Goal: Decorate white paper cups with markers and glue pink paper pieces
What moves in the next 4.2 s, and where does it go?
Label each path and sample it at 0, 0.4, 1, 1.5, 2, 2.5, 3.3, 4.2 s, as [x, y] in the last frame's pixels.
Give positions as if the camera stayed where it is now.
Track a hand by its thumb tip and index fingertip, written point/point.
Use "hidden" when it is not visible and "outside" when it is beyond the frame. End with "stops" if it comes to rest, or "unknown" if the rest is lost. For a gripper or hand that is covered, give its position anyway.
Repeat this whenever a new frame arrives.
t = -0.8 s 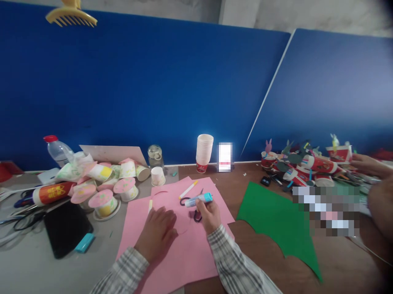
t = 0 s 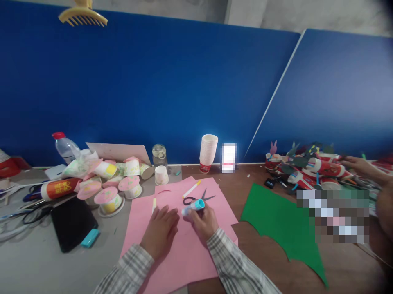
blue glue stick: [193, 207] [191, 210] [188, 212] [190, 213] [191, 216] [198, 205] [192, 212] [190, 215]
left hand: [176, 227]/[182, 215] [176, 227]/[181, 214] [181, 230]/[182, 212] [182, 231]/[182, 212] stops
right hand: [190, 210]/[189, 207] [186, 214]/[187, 212] [184, 216]/[184, 214] [187, 216]/[185, 213] [189, 219]/[187, 220] [196, 208]/[191, 211] [190, 213]/[188, 214] [187, 218]/[185, 219]

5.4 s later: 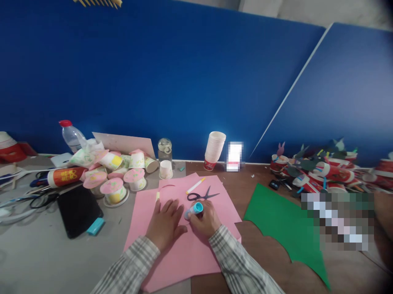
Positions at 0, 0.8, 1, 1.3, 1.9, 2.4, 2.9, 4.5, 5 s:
blue glue stick: [195, 211] [193, 213] [194, 211] [195, 207] [197, 205] [204, 200] [201, 204] [193, 207] [196, 204]

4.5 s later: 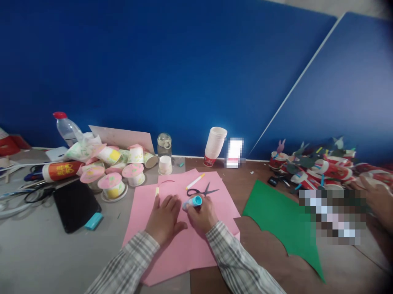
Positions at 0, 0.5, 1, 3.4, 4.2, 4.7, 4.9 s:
blue glue stick: [193, 203] [195, 200] [201, 198] hidden [206, 187] stops
left hand: [186, 224]/[184, 199] [187, 225]/[184, 200] [186, 224]/[184, 199] [186, 223]/[183, 200] [178, 210]/[174, 191] [178, 212]/[174, 199] [178, 213]/[173, 205]

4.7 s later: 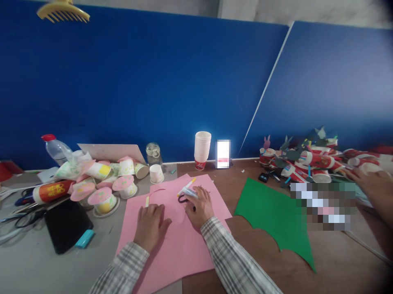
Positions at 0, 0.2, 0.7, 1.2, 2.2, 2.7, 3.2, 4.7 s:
left hand: [170, 220]/[166, 207] [171, 221]/[166, 214] [169, 220]/[164, 214] [168, 219]/[164, 218] [164, 211]/[162, 209] [163, 210]/[160, 201] [167, 211]/[164, 209] [173, 214]/[171, 222]
right hand: [186, 205]/[183, 197] [185, 207]/[181, 198] [179, 214]/[175, 208] [181, 211]/[177, 206] [183, 208]/[180, 199] [184, 206]/[184, 212] [182, 208]/[182, 210] [176, 214]/[174, 220]

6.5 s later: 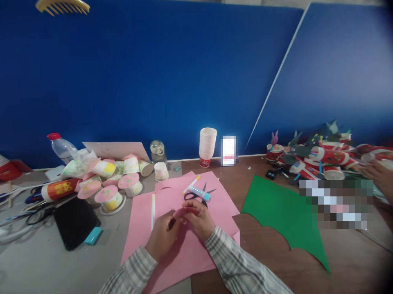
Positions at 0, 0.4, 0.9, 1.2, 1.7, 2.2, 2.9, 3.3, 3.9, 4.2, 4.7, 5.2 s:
left hand: [181, 219]/[183, 222] [179, 221]/[183, 215] [176, 218]/[178, 220] [177, 216]/[174, 224] [181, 216]/[172, 225] [178, 215]/[171, 225] [173, 211]/[172, 221] [174, 210]/[173, 221] [174, 210]/[174, 221] [180, 214]/[176, 224] [177, 215]/[171, 224] [178, 213]/[175, 225]
right hand: [184, 213]/[183, 209] [182, 216]/[182, 212] [186, 211]/[182, 207] [187, 208]/[183, 206] [191, 202]/[187, 204] [191, 202]/[187, 203] [187, 207]/[181, 206] [186, 208]/[179, 207] [187, 208]/[180, 206] [192, 202]/[184, 202] [188, 207]/[184, 202] [190, 204]/[185, 205]

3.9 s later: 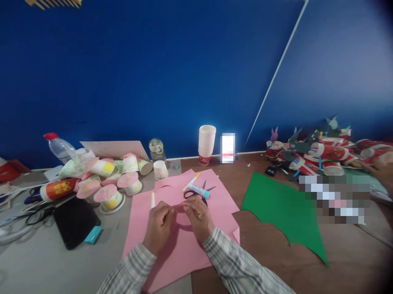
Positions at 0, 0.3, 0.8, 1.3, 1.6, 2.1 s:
left hand: [174, 208]/[174, 219] [179, 212]/[176, 222] [176, 213]/[171, 222] [178, 211]/[175, 223] [169, 211]/[174, 205] [172, 215]/[179, 206]

